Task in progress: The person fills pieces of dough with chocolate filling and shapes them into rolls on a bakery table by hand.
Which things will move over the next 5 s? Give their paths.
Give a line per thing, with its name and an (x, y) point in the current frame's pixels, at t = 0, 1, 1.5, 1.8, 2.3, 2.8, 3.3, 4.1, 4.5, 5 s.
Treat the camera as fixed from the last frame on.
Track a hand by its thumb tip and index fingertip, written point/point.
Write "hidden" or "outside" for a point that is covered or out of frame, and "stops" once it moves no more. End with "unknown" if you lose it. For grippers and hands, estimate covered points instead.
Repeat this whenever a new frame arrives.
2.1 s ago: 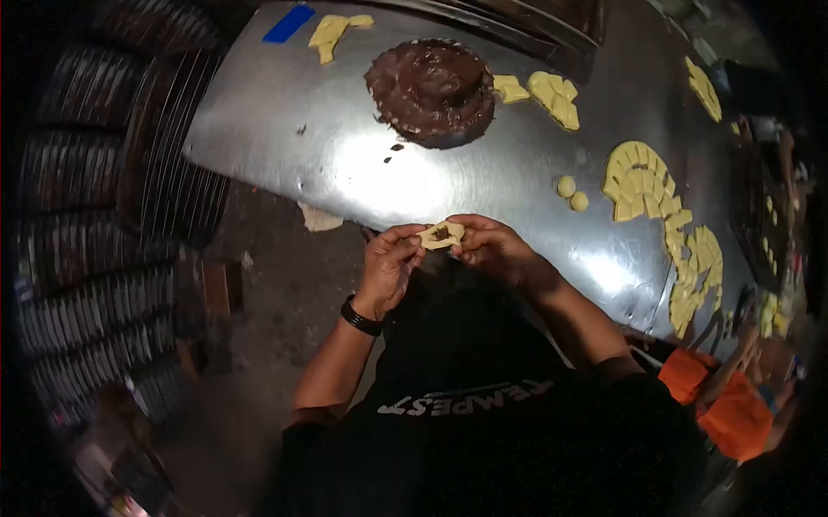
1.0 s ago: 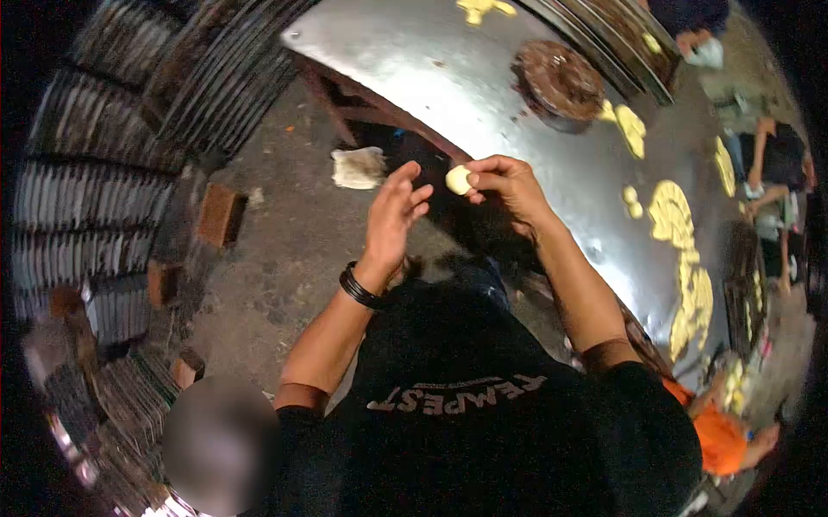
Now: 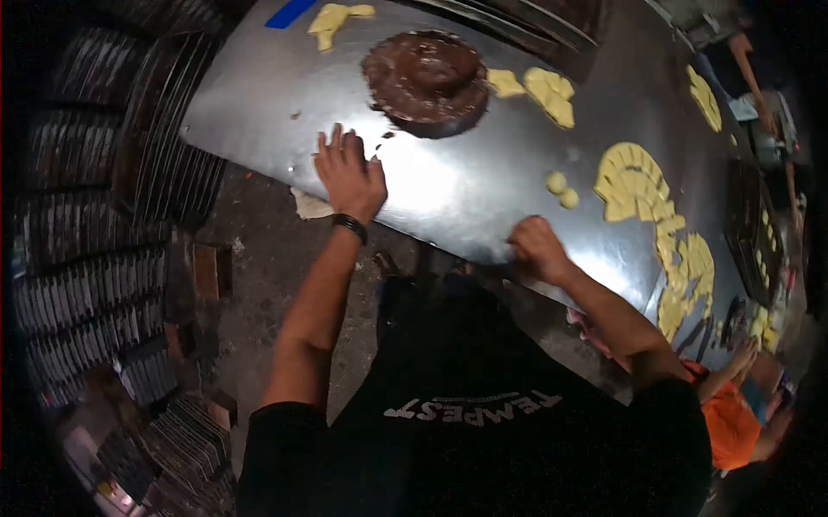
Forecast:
yellow dough piece: hidden (573, 116) (563, 112) (578, 158) (553, 198) (489, 232) (396, 121) (393, 125) (486, 238) (507, 224)
yellow dough piece: hidden (554, 105) (554, 105) (568, 166) (420, 199) hidden hidden hidden (448, 179) (448, 179)
left hand: (373, 160)/(351, 133) (519, 156)/(534, 163) (531, 146)/(530, 151) (502, 152)/(502, 147) (429, 206)/(426, 183) (490, 170)/(489, 156) (329, 130)/(345, 125) (338, 94)/(378, 105) (467, 236)/(475, 229) (508, 258)/(517, 236)
right hand: (512, 241)/(507, 233) (573, 156)/(574, 155) (570, 119)/(575, 113) (577, 157)/(584, 146) (551, 205)/(563, 193) (497, 228)/(490, 197) (397, 133)/(386, 111) (402, 129)/(395, 97) (512, 246)/(500, 229) (527, 238)/(524, 224)

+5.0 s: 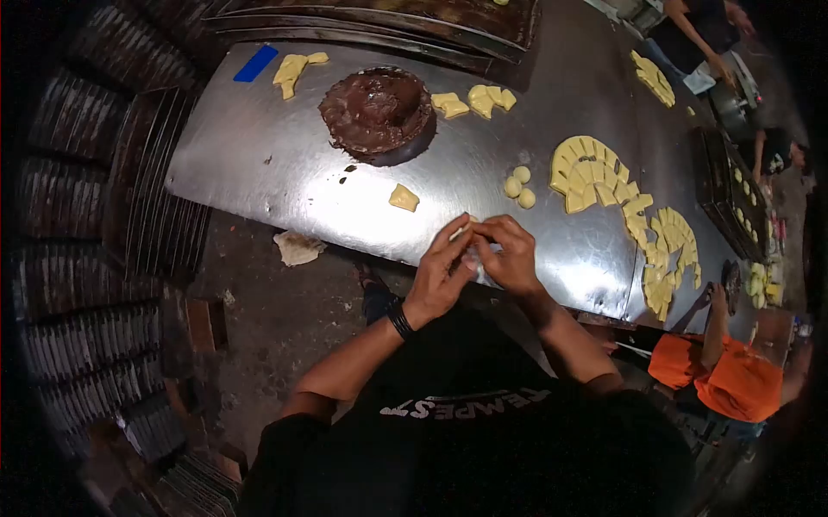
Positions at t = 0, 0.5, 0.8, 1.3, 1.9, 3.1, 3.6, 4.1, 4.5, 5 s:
yellow dough piece: (466, 229) hidden hidden hidden (517, 178) (535, 185) stops
yellow dough piece: (404, 198) (399, 202) (396, 204) (391, 208) (416, 186) (357, 136) (372, 197) (469, 284) (437, 234) (482, 236)
left hand: (467, 256)/(473, 235) (409, 198)/(418, 183) (408, 209)/(421, 198) (386, 193)/(388, 190) (408, 144)/(421, 159) (251, 175)/(263, 176) (342, 180)/(363, 185) (456, 276)/(466, 271) (407, 255)/(425, 215) (420, 228)/(438, 215)
right hand: (484, 237)/(479, 224) (497, 226)/(501, 224) (532, 230)/(533, 228) (538, 245)/(541, 238) (524, 177)/(524, 168) (347, 133)/(349, 121) (381, 207)/(373, 175) (481, 277)/(474, 269) (445, 244)/(446, 229) (493, 244)/(492, 237)

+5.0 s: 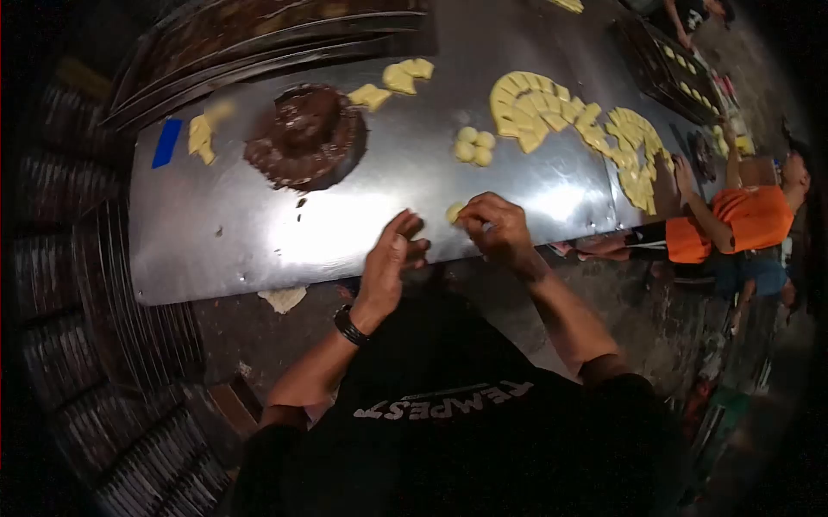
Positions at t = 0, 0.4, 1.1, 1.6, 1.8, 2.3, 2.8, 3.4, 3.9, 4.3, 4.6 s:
yellow dough piece: (457, 213) hidden hidden (474, 151) (430, 176) stops
yellow dough piece: (207, 155) (207, 155) (205, 154) (206, 217) (274, 262) (417, 275) (379, 249) (334, 219) (468, 273) (494, 212) (494, 211)
left hand: (397, 237)/(407, 214) (430, 273)/(431, 259) (203, 164)/(199, 171) (199, 215)/(194, 211) (253, 261)/(259, 247) (400, 244)/(388, 226) (236, 228)/(244, 221) (292, 228)/(317, 211) (459, 278)/(461, 264) (501, 282)/(509, 262) (216, 152)/(220, 153)
right hand: (471, 217)/(468, 212) (502, 211)/(505, 209) (525, 195)/(527, 194) (453, 151)/(466, 135) (429, 206)/(433, 177) (425, 268)/(394, 234) (297, 165)/(291, 163) (353, 216)/(324, 196) (477, 267)/(463, 255) (502, 237)/(497, 221) (490, 208)/(490, 210)

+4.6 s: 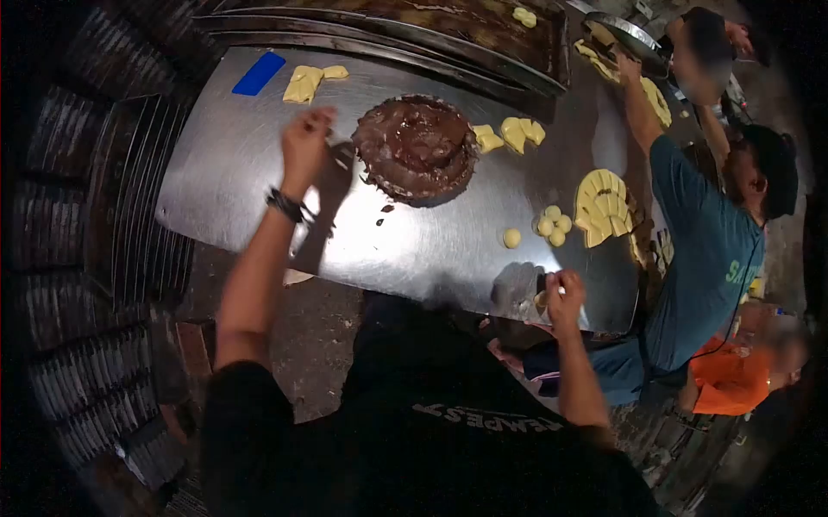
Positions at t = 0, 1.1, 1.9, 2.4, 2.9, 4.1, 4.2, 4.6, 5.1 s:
yellow dough piece: (551, 288) (547, 285) (516, 220) stops
yellow dough piece: (299, 92) (242, 293) (432, 293) (423, 238) (414, 180) (542, 270) (552, 278) hidden hidden
left hand: (333, 119)/(334, 121) (230, 296)/(232, 281) (428, 252)/(423, 235) (310, 201)/(324, 199) (301, 191)/(333, 183) (516, 306)/(534, 285) (519, 305)/(532, 287) (446, 289)/(446, 271) (303, 103)/(292, 111)
right hand: (550, 286)/(549, 287) (545, 275)/(547, 270) (444, 293)/(425, 258) (387, 169)/(383, 153) (443, 179)/(416, 156) (547, 285)/(550, 275) (551, 296)/(555, 286) (540, 292)/(537, 284) (556, 284)/(557, 279)

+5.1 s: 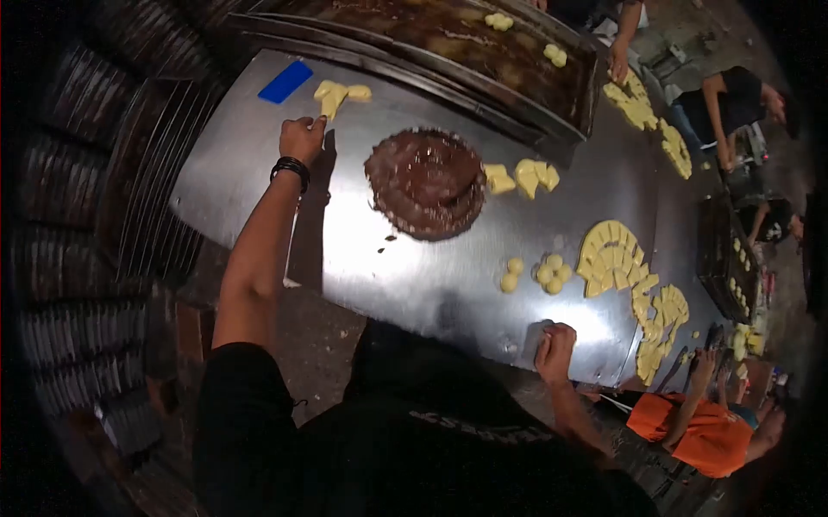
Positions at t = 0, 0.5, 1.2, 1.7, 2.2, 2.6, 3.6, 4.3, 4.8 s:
yellow dough piece: (329, 107) (304, 131) (454, 354) (427, 331) (381, 178) (383, 210) (393, 291) (415, 307) (478, 335)
left hand: (324, 120)/(313, 126) (301, 119)/(293, 124) (436, 334)/(441, 330) (406, 289)/(411, 261) (290, 228)/(299, 228) (283, 205)/(306, 204) (377, 301)/(376, 284) (387, 327)/(410, 310) (463, 351)/(472, 342)
right hand: (546, 332)/(548, 328) (547, 285)/(551, 282) (490, 348)/(484, 314) (428, 329)/(406, 295) (380, 182)/(380, 175) (395, 203)/(378, 184) (409, 300)/(392, 263) (414, 319)/(410, 300) (487, 343)/(483, 323)

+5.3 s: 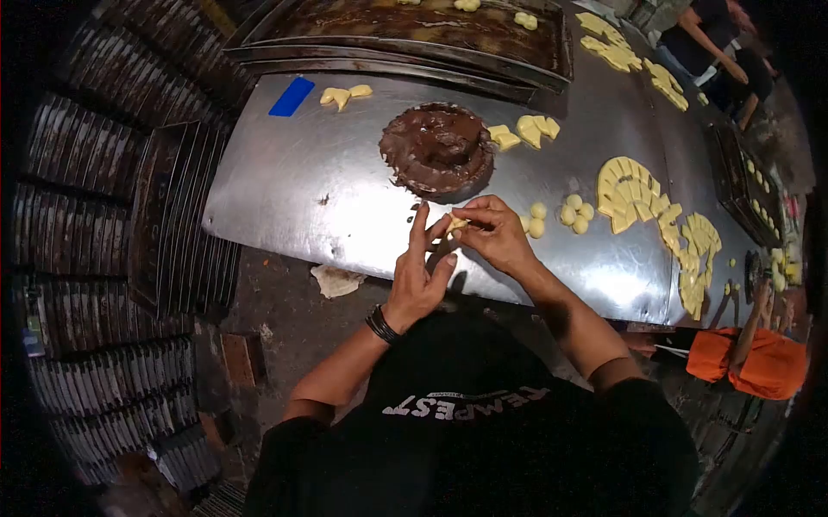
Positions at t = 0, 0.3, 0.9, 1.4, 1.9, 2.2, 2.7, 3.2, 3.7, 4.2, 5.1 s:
yellow dough piece: (536, 227) (536, 227) (536, 227) (536, 227) (536, 227) (536, 227) (536, 227) (536, 227) (536, 227) (535, 230) (510, 53)
yellow dough piece: (538, 211) (538, 211) (538, 211) (538, 211) (538, 211) (538, 211) (538, 211) (538, 211) (538, 211) (535, 213) (519, 54)
yellow dough piece: (523, 224) (523, 224) (523, 224) (523, 224) (523, 224) (523, 224) (523, 224) (523, 224) (523, 224) (525, 230) (506, 44)
yellow dough piece: (455, 225) (482, 219) (507, 269) (496, 243) (603, 274) (602, 273) (602, 270) (601, 267) (517, 216) (517, 216) (513, 44)
left hand: (451, 258)/(426, 203) (491, 264)/(465, 207) (518, 291)/(516, 276) (491, 253)/(493, 244) (503, 259)/(509, 255) (496, 269)/(497, 261) (482, 278)/(482, 267) (493, 212)/(504, 217) (502, 210)/(509, 214) (519, 189)/(516, 194) (348, 156)/(376, 160)
right hand: (462, 234)/(456, 214) (493, 232)/(495, 209) (531, 277)/(519, 253) (509, 253)/(507, 233) (609, 292)/(612, 283) (605, 270)/(605, 263) (608, 271)/(610, 267) (600, 247)/(601, 249) (533, 207)/(521, 203) (535, 240)/(543, 203) (512, 12)/(519, 30)

